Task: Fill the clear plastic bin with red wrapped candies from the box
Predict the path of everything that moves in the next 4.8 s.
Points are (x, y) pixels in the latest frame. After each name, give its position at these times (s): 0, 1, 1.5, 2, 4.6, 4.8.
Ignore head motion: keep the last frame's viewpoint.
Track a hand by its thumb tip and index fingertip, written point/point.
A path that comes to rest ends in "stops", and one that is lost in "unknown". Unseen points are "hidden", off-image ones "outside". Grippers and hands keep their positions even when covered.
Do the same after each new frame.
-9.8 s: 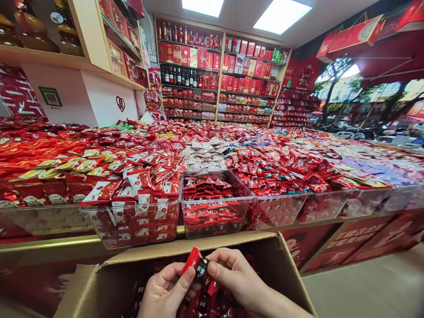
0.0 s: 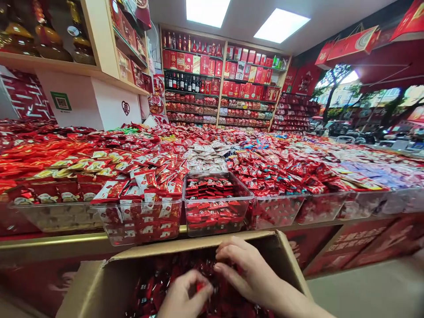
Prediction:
red and black wrapped candy: hidden (215, 274) (218, 268) (203, 260) hidden hidden
right hand: (217, 266)/(216, 260) (222, 262)/(228, 264) (222, 264)/(226, 250) (212, 300)/(207, 283) (218, 301)/(214, 284) (213, 272)/(218, 277)

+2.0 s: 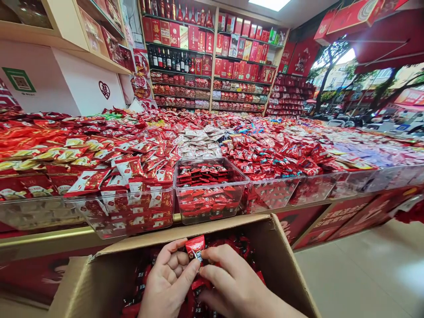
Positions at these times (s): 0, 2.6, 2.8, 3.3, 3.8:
red and black wrapped candy: hidden hidden (206, 264) (203, 257) (192, 255)
left hand: (198, 260)/(185, 242) (216, 290)/(212, 298) (205, 258)/(206, 268) (199, 255)/(199, 259) (186, 248)/(190, 253)
right hand: (206, 289)/(200, 274) (213, 285)/(209, 269) (207, 260)/(212, 264) (204, 265)/(213, 266) (210, 279)/(202, 273)

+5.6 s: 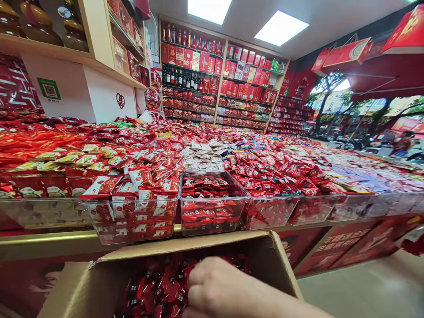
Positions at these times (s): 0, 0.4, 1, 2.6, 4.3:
red and black wrapped candy: hidden (201, 278) (201, 268) hidden hidden
right hand: outside/(203, 304) (198, 286)/(198, 280) (202, 263)/(205, 268) (223, 191)/(223, 189) (196, 276)/(199, 281)

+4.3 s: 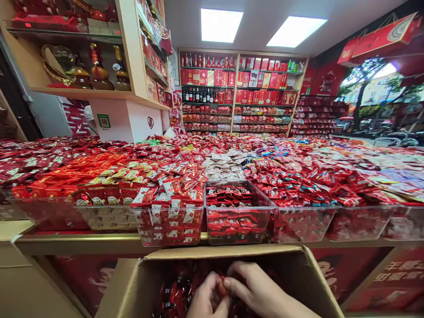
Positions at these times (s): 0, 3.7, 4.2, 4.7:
right hand: (226, 282)/(228, 288) (255, 207)/(253, 207) (241, 312)/outside outside

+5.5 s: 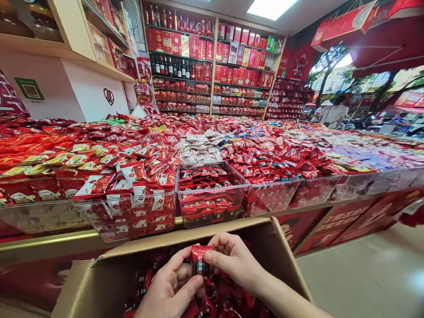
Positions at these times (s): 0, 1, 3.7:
red and black wrapped candy: (201, 261) (184, 262) (185, 278)
left hand: (203, 274)/(198, 248) (196, 261)/(191, 251) (195, 285)/(190, 240)
right hand: (203, 254)/(211, 257) (203, 281)/(197, 265) (190, 278)/(188, 292)

